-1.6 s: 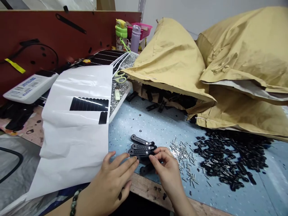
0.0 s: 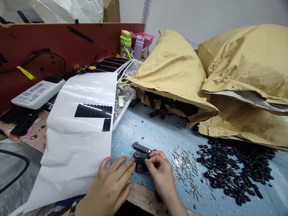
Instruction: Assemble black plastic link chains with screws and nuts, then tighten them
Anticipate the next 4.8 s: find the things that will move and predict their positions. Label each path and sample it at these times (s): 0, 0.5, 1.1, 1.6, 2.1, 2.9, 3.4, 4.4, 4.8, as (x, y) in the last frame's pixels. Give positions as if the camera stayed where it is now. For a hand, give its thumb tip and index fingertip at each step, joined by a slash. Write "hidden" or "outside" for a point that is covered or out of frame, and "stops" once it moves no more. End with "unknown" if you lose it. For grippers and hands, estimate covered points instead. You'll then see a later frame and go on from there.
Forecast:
black adhesive strip: (107, 125) (107, 125) (105, 124) (109, 125) (108, 126) (132, 141) hidden hidden hidden
left hand: (126, 178)/(139, 165) (130, 174)/(143, 162) (89, 141)/(95, 126) (91, 142)/(98, 128) (89, 143)/(99, 129) (125, 144)/(134, 143) (131, 164)/(140, 158) (135, 163)/(144, 156) (132, 154)/(141, 138)
right hand: (147, 158)/(148, 166) (143, 155)/(150, 165) (104, 125)/(102, 125) (101, 129)/(99, 125) (104, 130)/(102, 124) (142, 143)/(140, 141) (149, 149)/(151, 159) (148, 155)/(153, 152) (152, 144)/(152, 144)

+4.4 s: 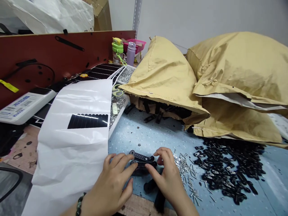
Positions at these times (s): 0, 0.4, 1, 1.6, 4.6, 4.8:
left hand: (132, 173)/(141, 165) (129, 164)/(136, 147) (129, 165)/(141, 155) (137, 177)/(141, 152) (159, 102)/(155, 95) (160, 111)/(157, 102)
right hand: (145, 163)/(150, 159) (148, 152)/(149, 151) (142, 151)/(145, 152) (170, 184)/(170, 176) (174, 100)/(178, 95) (167, 106)/(169, 101)

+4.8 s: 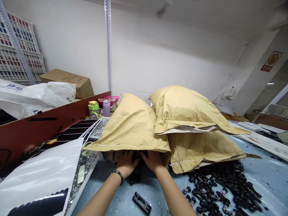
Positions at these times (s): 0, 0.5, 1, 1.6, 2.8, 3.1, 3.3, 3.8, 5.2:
black ball-end link arm: hidden hidden (150, 213) outside outside outside outside outside outside
black ball-end link arm: hidden hidden hidden hidden hidden hidden hidden (150, 212) (144, 211)
left hand: (137, 158)/(133, 148) (131, 178)/(133, 166) (152, 194)/(153, 191) outside outside outside outside outside/(143, 203) (148, 215)/(147, 214)
right hand: (142, 151)/(144, 145) (154, 173)/(151, 165) (171, 212)/(162, 192) outside outside outside outside outside/(149, 214) outside

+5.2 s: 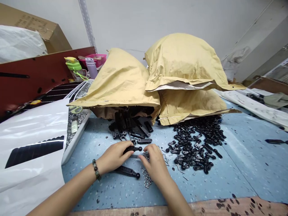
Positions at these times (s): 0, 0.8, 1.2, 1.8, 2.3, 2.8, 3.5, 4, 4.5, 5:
black ball-end link arm: (131, 149) (132, 161) (130, 160) stops
black ball-end link arm: (144, 141) (144, 141) (145, 137) (140, 139) (135, 142) (134, 138) (136, 144) (134, 147) (133, 147) (133, 153)
left hand: (133, 151)/(133, 150) (131, 159)/(138, 158) (144, 141)/(147, 139) (143, 143)/(145, 140) (138, 144)/(134, 144) (136, 138)/(134, 144) (137, 145)/(141, 145) (132, 146)/(138, 147) (132, 146)/(135, 149) (135, 131)/(135, 128)
right hand: (141, 156)/(142, 152) (149, 148)/(147, 138) (169, 141)/(164, 134) (150, 142)/(143, 138) (143, 143)/(137, 140) (142, 144)/(141, 138) (144, 148)/(140, 145) (140, 151)/(138, 152) (138, 146)/(138, 145) (140, 142)/(139, 137)

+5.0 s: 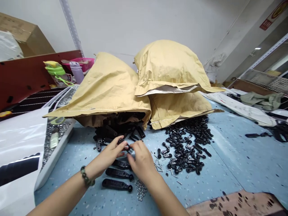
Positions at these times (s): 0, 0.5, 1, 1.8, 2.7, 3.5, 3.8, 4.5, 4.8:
black ball-end link arm: (125, 145) (129, 151) (130, 149) (124, 143) (130, 155) (128, 161) hidden hidden hidden
black ball-end link arm: hidden hidden hidden (136, 140) (136, 140) (135, 140) (128, 144) (148, 149) (139, 148)
left hand: (125, 140)/(126, 137) (132, 144)/(137, 142) (135, 152)/(138, 146) (127, 143)/(127, 144) (129, 153)/(135, 153) (125, 159)/(132, 159) (129, 141)/(133, 136) (154, 151)/(152, 148) (142, 148)/(140, 148)
right hand: (132, 152)/(131, 146) (155, 147)/(150, 142) (139, 150)/(136, 148) (132, 159)/(136, 158) (138, 159)/(134, 156) (140, 147)/(139, 141) (137, 151)/(135, 144) (156, 148)/(155, 144) (149, 148)/(146, 143)

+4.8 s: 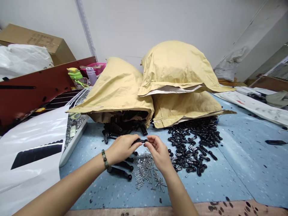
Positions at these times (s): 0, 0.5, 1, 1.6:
black ball-end link arm: (138, 142) (128, 143) (135, 151) (133, 149)
left hand: (141, 142)/(140, 143) (130, 144)/(132, 145) (135, 149)/(140, 151) (133, 148)/(137, 148)
right hand: (147, 143)/(145, 139) (138, 147)/(138, 146) (141, 155)/(137, 151) (139, 155)/(136, 151)

